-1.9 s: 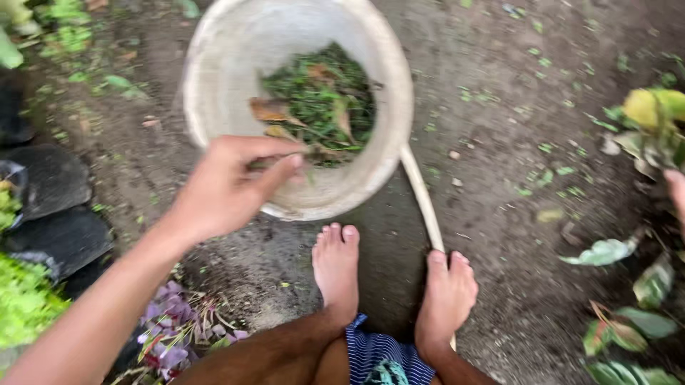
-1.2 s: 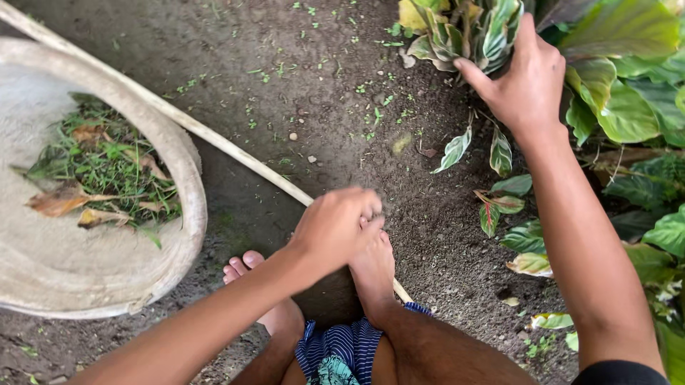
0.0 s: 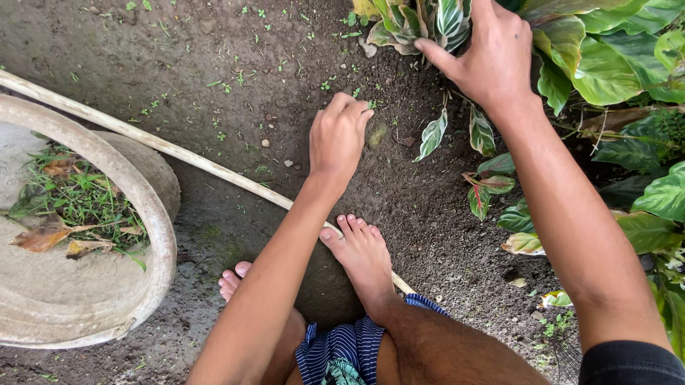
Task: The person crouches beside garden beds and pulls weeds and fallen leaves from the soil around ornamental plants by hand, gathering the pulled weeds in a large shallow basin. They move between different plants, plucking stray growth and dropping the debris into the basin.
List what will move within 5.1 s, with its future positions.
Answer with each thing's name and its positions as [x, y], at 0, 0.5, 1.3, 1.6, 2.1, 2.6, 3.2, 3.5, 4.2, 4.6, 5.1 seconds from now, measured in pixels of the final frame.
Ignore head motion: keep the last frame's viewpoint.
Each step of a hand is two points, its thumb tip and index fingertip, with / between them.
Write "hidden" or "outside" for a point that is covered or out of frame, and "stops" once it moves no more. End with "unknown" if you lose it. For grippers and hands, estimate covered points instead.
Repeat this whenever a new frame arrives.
small bunch of green weed sprouts: [371, 105] [387, 102] [385, 88] hidden hidden hidden hidden hidden hidden hidden hidden
left hand: [372, 110]/[367, 105] [390, 102]/[386, 84] [384, 89]/[381, 81] [371, 83]/[373, 85] [142, 231]/[142, 217] [282, 203]/[292, 185] [408, 77]/[414, 66] [388, 68]/[392, 64] [303, 266]/[296, 247] [289, 286]/[269, 275] [278, 295]/[269, 295]

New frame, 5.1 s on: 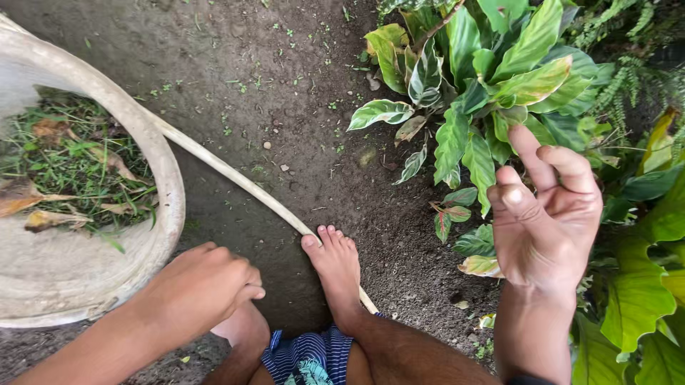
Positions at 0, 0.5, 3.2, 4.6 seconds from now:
left hand: [257, 295]/[246, 295] [198, 112]/[282, 101] [184, 85]/[271, 121] [165, 260]/[149, 226]
right hand: [511, 202]/[537, 177] [291, 235]/[290, 194] [271, 207]/[269, 193] [337, 154]/[340, 149]

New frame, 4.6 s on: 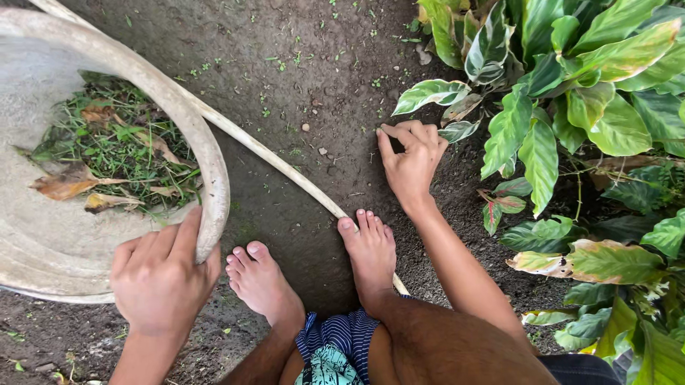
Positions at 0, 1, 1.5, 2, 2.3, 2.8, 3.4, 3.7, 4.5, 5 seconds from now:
left hand: [213, 241]/[198, 208] [203, 238]/[191, 208] [207, 243]/[191, 210] [206, 247]/[191, 212] [204, 246]/[188, 217] [201, 245]/[186, 221] [202, 244]/[183, 221] [201, 244]/[182, 220] [226, 232]/[201, 209] [230, 236]/[203, 202]
right hand: [381, 136]/[385, 131] [397, 152]/[397, 140] [421, 143]/[427, 132] [430, 142]/[434, 139] [441, 158]/[445, 151] [464, 158]/[472, 152] [452, 159]/[468, 155] [453, 154]/[460, 151] [226, 216]/[206, 209] [375, 82]/[396, 57]

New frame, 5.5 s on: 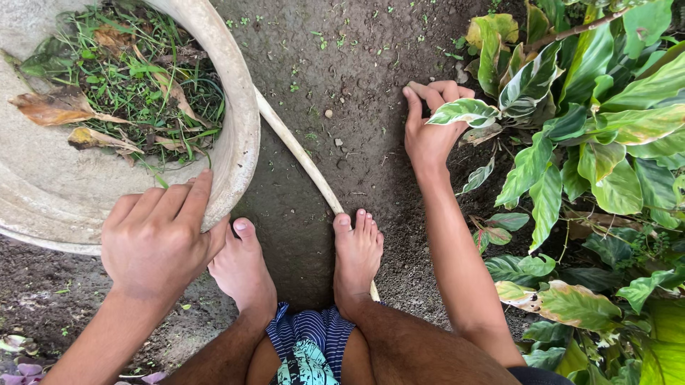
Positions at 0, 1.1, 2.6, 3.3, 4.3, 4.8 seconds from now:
right hand: [407, 91]/[411, 88] [376, 147]/[386, 132] [395, 128]/[399, 126] [302, 87]/[301, 65] [306, 59]/[306, 49] [300, 75]/[299, 56]

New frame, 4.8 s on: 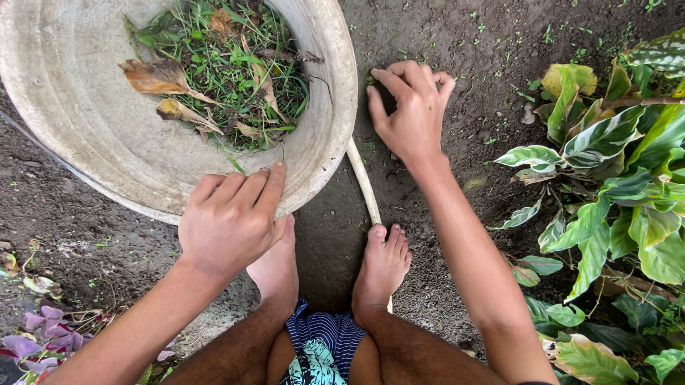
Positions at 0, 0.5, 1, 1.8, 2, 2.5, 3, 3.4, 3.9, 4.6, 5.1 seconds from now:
right hand: [373, 92]/[376, 75] [372, 90]/[375, 86] [392, 110]/[380, 101] [361, 191]/[357, 179] [364, 195]/[356, 178] [365, 163]/[363, 157] [377, 149]/[383, 136] [350, 147]/[352, 135] [329, 167]/[337, 142] [383, 156]/[388, 148] [391, 140]/[395, 134]

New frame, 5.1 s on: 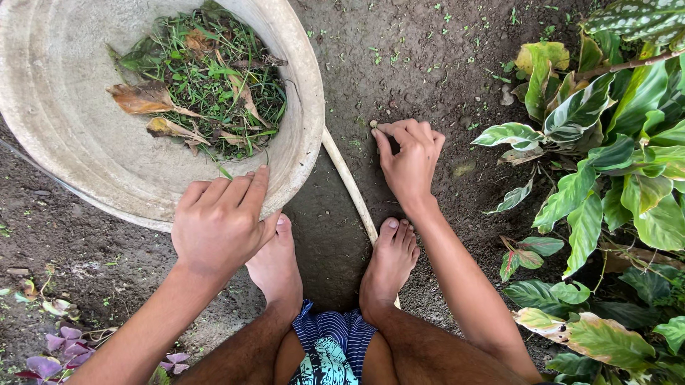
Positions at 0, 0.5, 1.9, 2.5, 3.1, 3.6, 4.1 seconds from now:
right hand: [377, 133]/[380, 127] [368, 140]/[370, 133] [428, 79]/[442, 56] [437, 62]/[438, 60] [408, 61]/[412, 54] [395, 62]/[398, 55] [394, 61]/[392, 57]

